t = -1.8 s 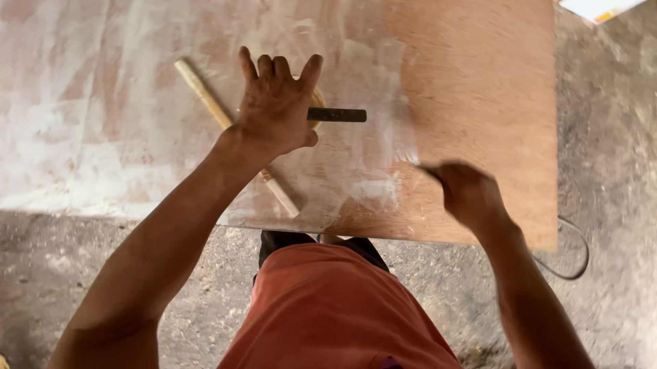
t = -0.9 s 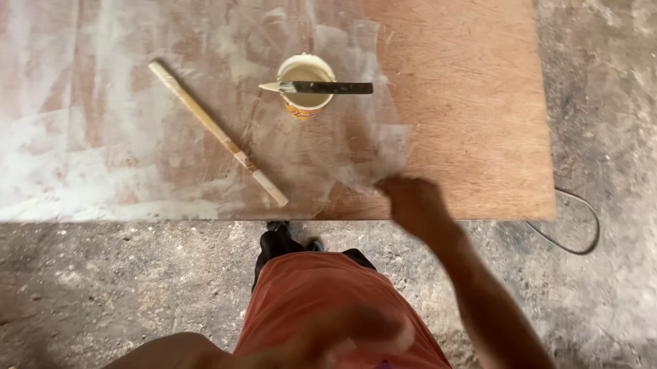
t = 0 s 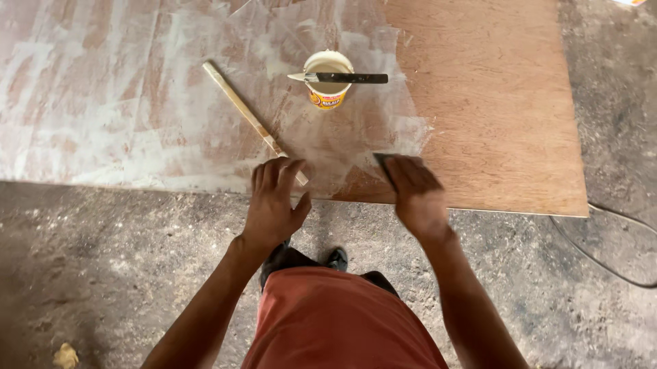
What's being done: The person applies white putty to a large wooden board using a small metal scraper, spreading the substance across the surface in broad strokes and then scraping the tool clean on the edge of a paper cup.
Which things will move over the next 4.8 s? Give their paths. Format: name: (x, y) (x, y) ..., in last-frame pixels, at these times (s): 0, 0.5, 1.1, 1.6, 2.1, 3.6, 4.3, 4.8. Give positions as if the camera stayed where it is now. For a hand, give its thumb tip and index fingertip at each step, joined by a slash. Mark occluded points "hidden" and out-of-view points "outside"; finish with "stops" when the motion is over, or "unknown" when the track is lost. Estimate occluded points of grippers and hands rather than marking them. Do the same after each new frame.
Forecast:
small dark metal scraper: (390, 167) (443, 177) (365, 171) (377, 198) (405, 194) (394, 168) (342, 218) (339, 201)
left hand: (309, 195)/(301, 159) (291, 220)/(293, 162) (291, 215)/(289, 162) (292, 211)/(291, 160) (292, 210)/(292, 160) (292, 211)/(291, 159) (287, 212)/(286, 162) (292, 213)/(297, 166)
right hand: (400, 175)/(382, 161) (444, 184)/(438, 177) (378, 176)/(364, 164) (378, 204)/(372, 190) (411, 201)/(403, 194) (387, 189)/(380, 177) (363, 221)/(350, 202) (340, 220)/(345, 209)

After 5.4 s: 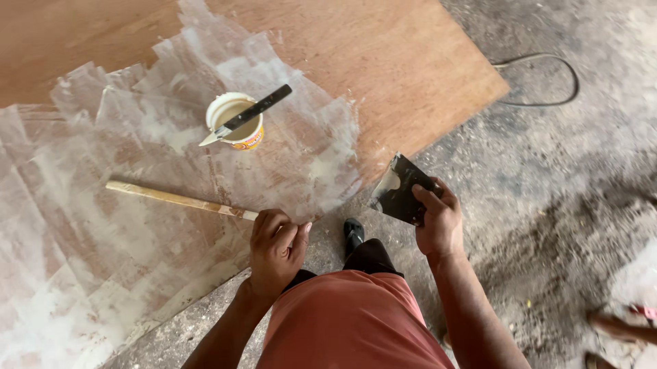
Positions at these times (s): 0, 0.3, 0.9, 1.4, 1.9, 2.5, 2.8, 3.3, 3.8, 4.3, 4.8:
small dark metal scraper: (401, 191) (395, 147) (269, 180) (137, 210) (111, 209) (130, 165) (166, 163) (76, 224) outside outside outside
yellow paper cup of putty: (235, 121) (235, 121) (235, 121) (135, 132) (176, 75) (217, 58) (145, 59) (145, 59) (145, 59) hidden hidden
black-handled knife: (245, 116) (245, 116) (245, 116) (114, 130) (164, 65) (209, 49) (198, 49) (198, 49) hidden hidden hidden
left hand: (308, 224)/(297, 231) (310, 206)/(301, 203) (286, 190)/(257, 165) (147, 236)/(137, 235) (104, 232)/(110, 226) (129, 183)/(130, 187) (147, 181)/(142, 174) outside outside outside outside
right hand: (417, 186)/(412, 180) (408, 145)/(402, 138) (286, 190)/(271, 175) (169, 166)/(86, 96) (192, 95)/(140, 24) (220, 82)/(190, 14) (181, 152)/(139, 102) (80, 213)/(62, 207) outside outside outside

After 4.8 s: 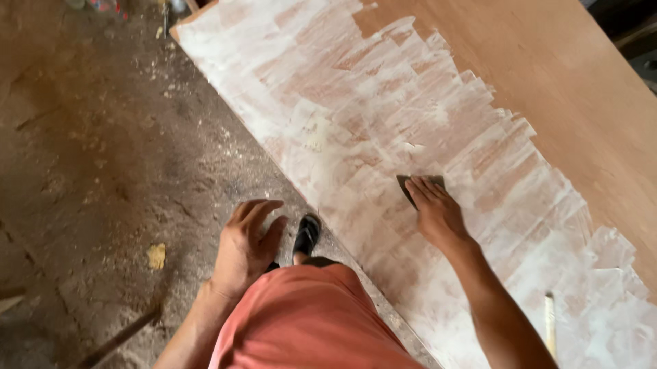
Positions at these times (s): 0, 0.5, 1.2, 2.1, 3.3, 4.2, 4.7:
small dark metal scraper: (419, 189) (392, 179) (414, 185) (342, 195) (374, 200) (365, 177) (359, 289)
left hand: (282, 222)/(279, 205) (273, 202)/(271, 150) (249, 204)/(273, 159) (250, 204)/(274, 166) (264, 199)/(285, 161) (269, 206)/(292, 172) (252, 216)/(272, 185)
right hand: (424, 199)/(412, 180) (405, 191)/(391, 170) (410, 195)/(405, 180) (337, 206)/(331, 187) (363, 205)/(370, 192) (372, 193)/(360, 171) (354, 301)/(355, 299)

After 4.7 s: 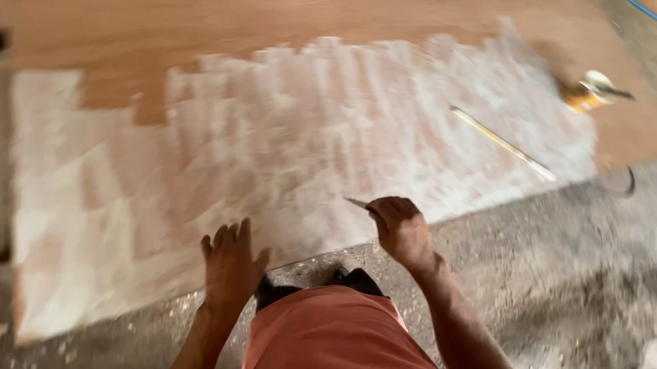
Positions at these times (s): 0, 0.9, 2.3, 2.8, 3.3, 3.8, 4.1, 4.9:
small dark metal scraper: (360, 205) (583, 294) (566, 151) (543, 142) stops
yellow paper cup of putty: (588, 92) (588, 92) (588, 92) (583, 91) (590, 87) (599, 84) (598, 84) (589, 72)
black-handled knife: (610, 90) (610, 90) (610, 90) (599, 83) (600, 80) (606, 78) (592, 89) (594, 63)
left hand: (268, 251)/(253, 223) (519, 261)/(517, 248) (561, 149)/(555, 148) (549, 122)/(534, 99) (558, 99)/(567, 72) (565, 99)/(588, 70) (569, 99)/(595, 71) (564, 81)/(584, 52)
right hand: (373, 211)/(371, 210) (589, 297)/(591, 296) (600, 113)/(608, 101) (595, 87)/(596, 86) (601, 86)/(599, 78) (608, 84)/(604, 77) (588, 92)/(588, 91) (598, 69)/(592, 68)

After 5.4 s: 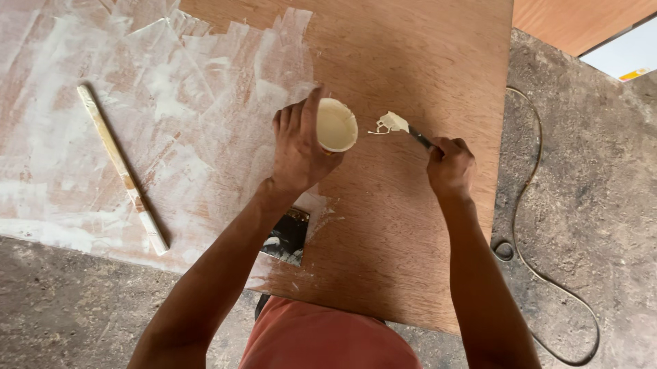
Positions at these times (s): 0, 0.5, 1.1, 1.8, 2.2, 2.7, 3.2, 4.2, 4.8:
small dark metal scraper: (285, 236) (285, 236) (285, 236) (285, 236) (285, 236) (285, 236) (285, 236) (333, 231) (380, 56)
yellow paper cup of putty: (335, 127) (333, 141) (363, 160) (358, 149) (315, 112) (280, 98) (289, 107) (289, 107) (286, 80)
black-handled knife: (417, 134) (443, 151) (380, 158) (394, 170) (398, 112) (392, 86) (402, 111) (288, 110) (300, 81)
left hand: (345, 142)/(320, 87) (344, 155)/(319, 99) (371, 172)/(365, 129) (364, 168)/(343, 112) (328, 124)/(284, 71) (296, 119)/(240, 60) (281, 185)/(249, 158) (317, 213)/(309, 204) (295, 101)/(256, 76)
right hand: (435, 149)/(433, 143) (454, 175)/(452, 160) (408, 166)/(400, 159) (420, 176)/(416, 173) (422, 121)/(420, 118) (424, 104)/(406, 94) (429, 125)/(422, 117) (333, 232)/(334, 220) (394, 60)/(384, 52)

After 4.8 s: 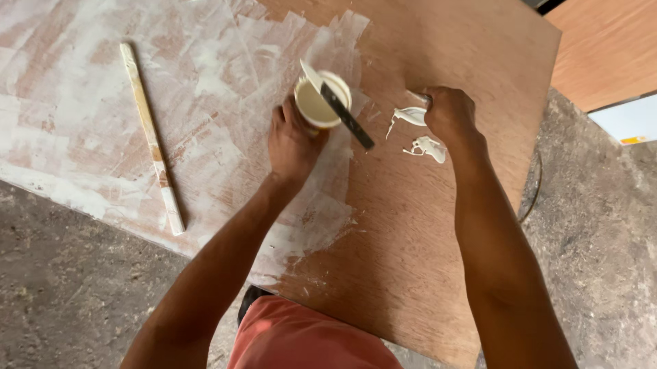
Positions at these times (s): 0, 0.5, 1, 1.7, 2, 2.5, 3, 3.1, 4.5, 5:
small dark metal scraper: (419, 96) (432, 131) (377, 146) (456, 74) (421, 172) (389, 173) (377, 131) (345, 154) (322, 251) (361, 152)
yellow paper cup of putty: (321, 101) (326, 84) stops
black-handled knife: (337, 106) (348, 82) stops
left hand: (328, 124)/(294, 94) (297, 179)/(279, 149) (268, 221)/(249, 193) (292, 230)/(277, 193) (292, 225)/(273, 182) (287, 237)/(267, 187) (281, 237)/(263, 189) (280, 235)/(262, 188) (282, 229)/(261, 180) (281, 228)/(261, 181)
right hand: (431, 102)/(422, 92) (435, 128)/(426, 124) (387, 142)/(386, 139) (466, 80)/(458, 72) (435, 188)/(424, 181) (405, 189)/(400, 180) (390, 137)/(376, 125) (365, 163)/(353, 148) (342, 250)/(333, 229) (375, 156)/(368, 152)

